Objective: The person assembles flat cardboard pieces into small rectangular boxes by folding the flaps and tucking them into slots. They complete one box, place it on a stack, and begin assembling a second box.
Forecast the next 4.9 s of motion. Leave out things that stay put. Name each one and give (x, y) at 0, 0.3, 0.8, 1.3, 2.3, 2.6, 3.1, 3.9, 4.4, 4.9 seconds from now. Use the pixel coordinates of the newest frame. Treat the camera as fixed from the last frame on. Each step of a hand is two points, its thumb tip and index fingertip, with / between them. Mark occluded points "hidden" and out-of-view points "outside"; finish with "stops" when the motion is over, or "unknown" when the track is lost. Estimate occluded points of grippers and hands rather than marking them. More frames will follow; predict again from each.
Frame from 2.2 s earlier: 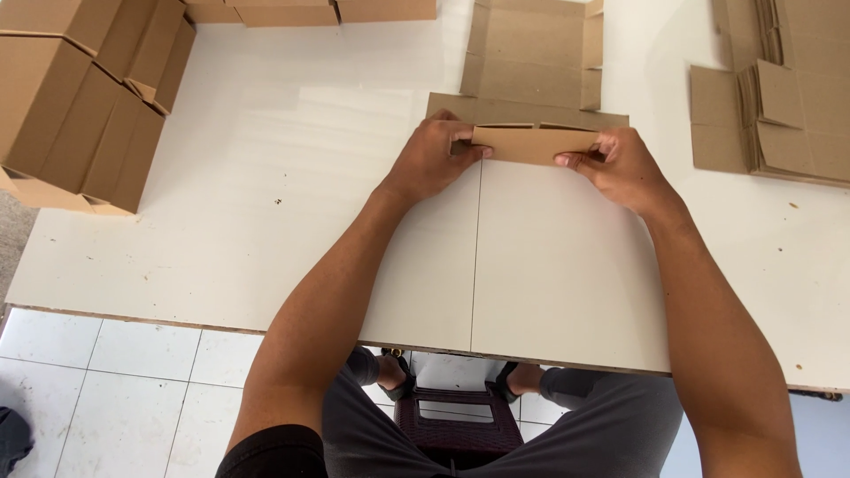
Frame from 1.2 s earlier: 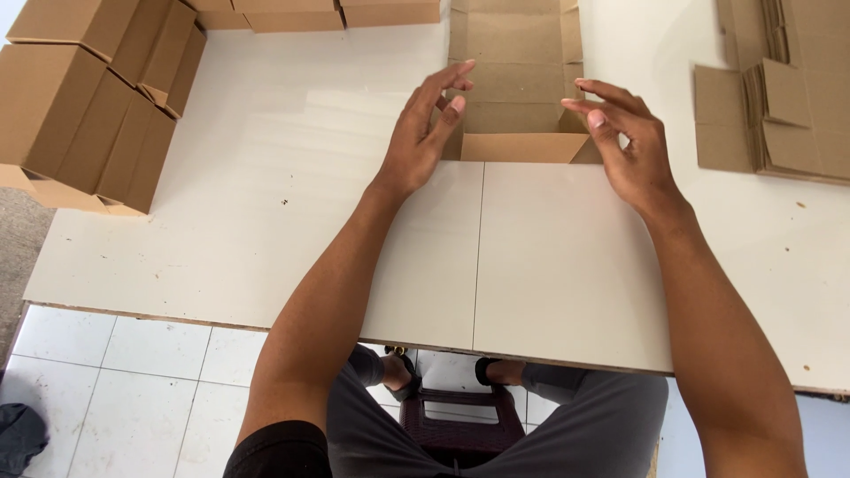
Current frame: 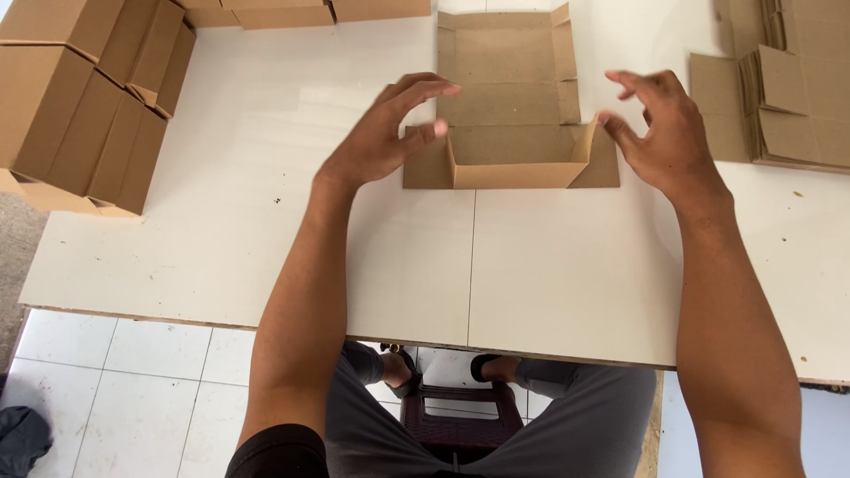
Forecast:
brown folding cardboard box: (510, 119) (508, 121) (506, 133) (500, 141) (511, 116) (515, 111) (514, 113) (519, 122) stops
left hand: (443, 127)/(459, 94) (413, 79)/(456, 113) (438, 138)/(441, 135) (412, 119)/(415, 109) (415, 81)/(439, 88) (445, 128)/(451, 101) (453, 106)/(455, 79) (479, 123)/(480, 86) (480, 126)/(488, 100) (478, 124)/(488, 93)
right hand: (602, 116)/(607, 74) (601, 106)/(580, 131) (556, 187)/(544, 178) (524, 259)/(508, 183) (524, 187)/(515, 182) (526, 176)/(519, 164) (528, 185)/(533, 164) (583, 125)/(572, 159) (594, 148)/(624, 123) (605, 154)/(564, 124)

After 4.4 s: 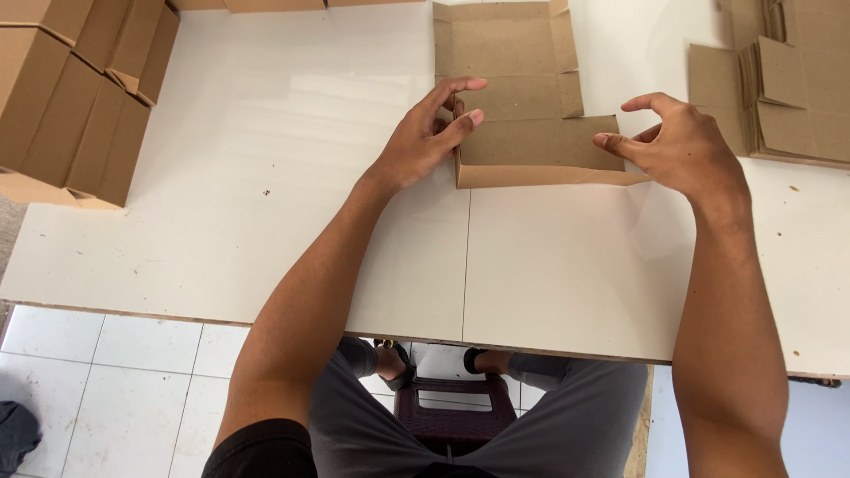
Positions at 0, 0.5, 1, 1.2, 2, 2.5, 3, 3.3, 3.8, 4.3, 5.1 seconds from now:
left hand: (477, 115)/(486, 87) (475, 113)/(485, 80) (473, 113)/(478, 73) (472, 112)/(478, 71) (470, 102)/(483, 81) (453, 98)/(435, 78) (460, 96)/(445, 89) (473, 99)/(450, 101) (477, 102)/(460, 88) (473, 105)/(441, 72) (472, 113)/(459, 81)
right hand: (593, 138)/(624, 113) (605, 145)/(564, 114) (601, 137)/(612, 95) (617, 89)/(594, 99) (556, 122)/(552, 122) (569, 123)/(570, 93) (566, 123)/(566, 83) (560, 127)/(566, 115) (561, 124)/(565, 112) (566, 124)/(547, 117) (569, 122)/(548, 115)

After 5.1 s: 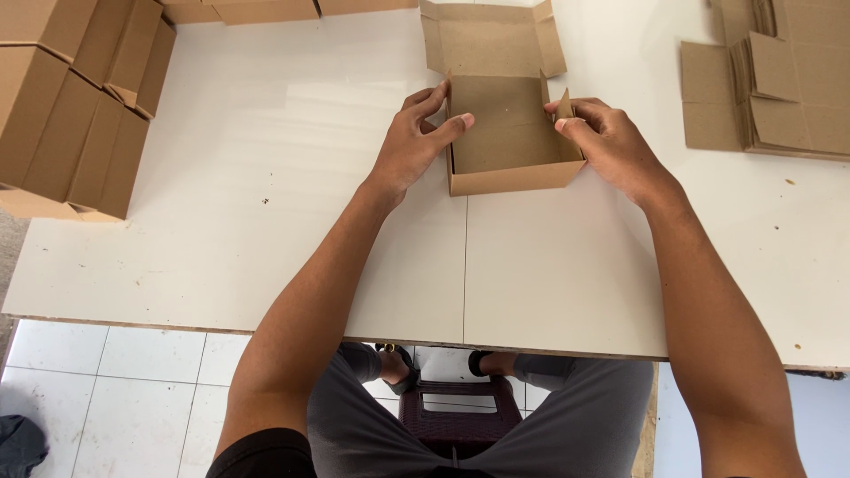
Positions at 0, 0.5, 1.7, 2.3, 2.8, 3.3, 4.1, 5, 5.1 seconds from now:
brown folding cardboard box: (506, 125) (510, 125) (522, 130) (513, 131) (507, 128) (500, 123) (507, 112) (514, 103) (514, 102)
left hand: (467, 117)/(453, 85) (469, 116)/(456, 83) (459, 120)/(476, 86) (452, 124)/(459, 74) (440, 119)/(455, 76) (393, 67)/(428, 51) (451, 122)/(445, 66) (447, 101)/(443, 65) (448, 101)/(442, 64)
right hand: (564, 122)/(543, 116) (566, 123)/(564, 106) (569, 112)/(559, 81) (578, 131)/(557, 84) (578, 107)/(556, 81) (565, 102)/(558, 86) (565, 106)/(569, 80) stops

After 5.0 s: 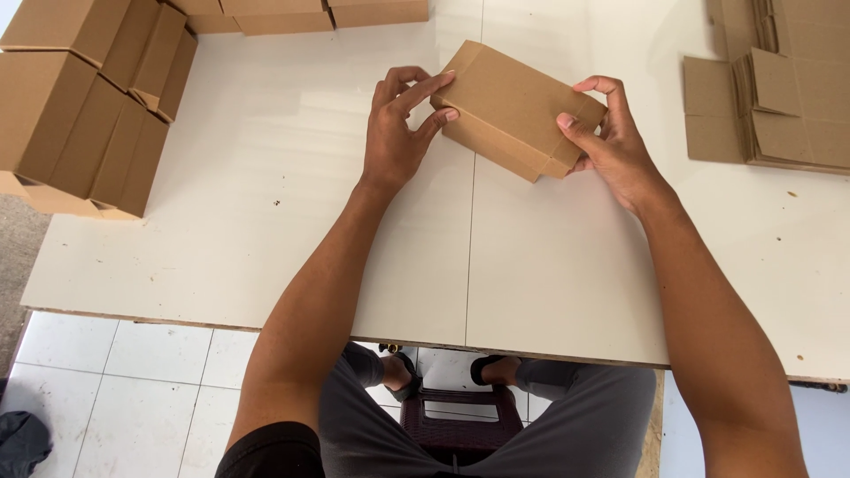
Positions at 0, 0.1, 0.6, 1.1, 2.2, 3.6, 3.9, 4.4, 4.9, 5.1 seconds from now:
brown folding cardboard box: (518, 112) (517, 111) (520, 112) (517, 106) (501, 98) (513, 128) stops
left hand: (453, 109)/(450, 75) (454, 109)/(449, 74) (453, 108)/(451, 77) (476, 121)/(462, 76) (506, 170)/(478, 78) (463, 160)/(481, 119) stops
right hand: (562, 119)/(575, 94) (560, 116)/(575, 94) (559, 118)/(575, 94) (551, 128)/(570, 100) (519, 141)/(545, 105) (560, 170)/(546, 109) stops

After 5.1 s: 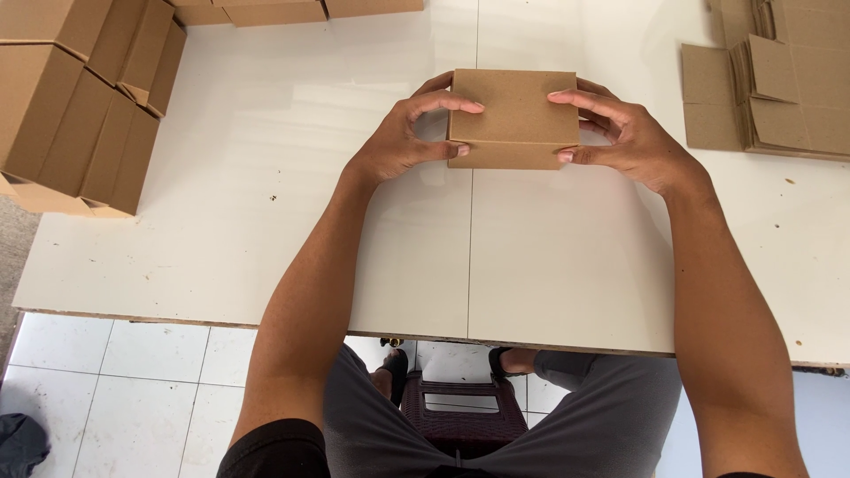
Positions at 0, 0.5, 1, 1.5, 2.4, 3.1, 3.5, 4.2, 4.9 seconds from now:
brown folding cardboard box: (514, 118) (516, 116) (515, 110) (516, 106) stops
left hand: (467, 150)/(481, 112) (469, 151)/(482, 112) (470, 153)/(481, 102) stops
right hand: (561, 159)/(547, 99) (563, 160)/(554, 84) stops

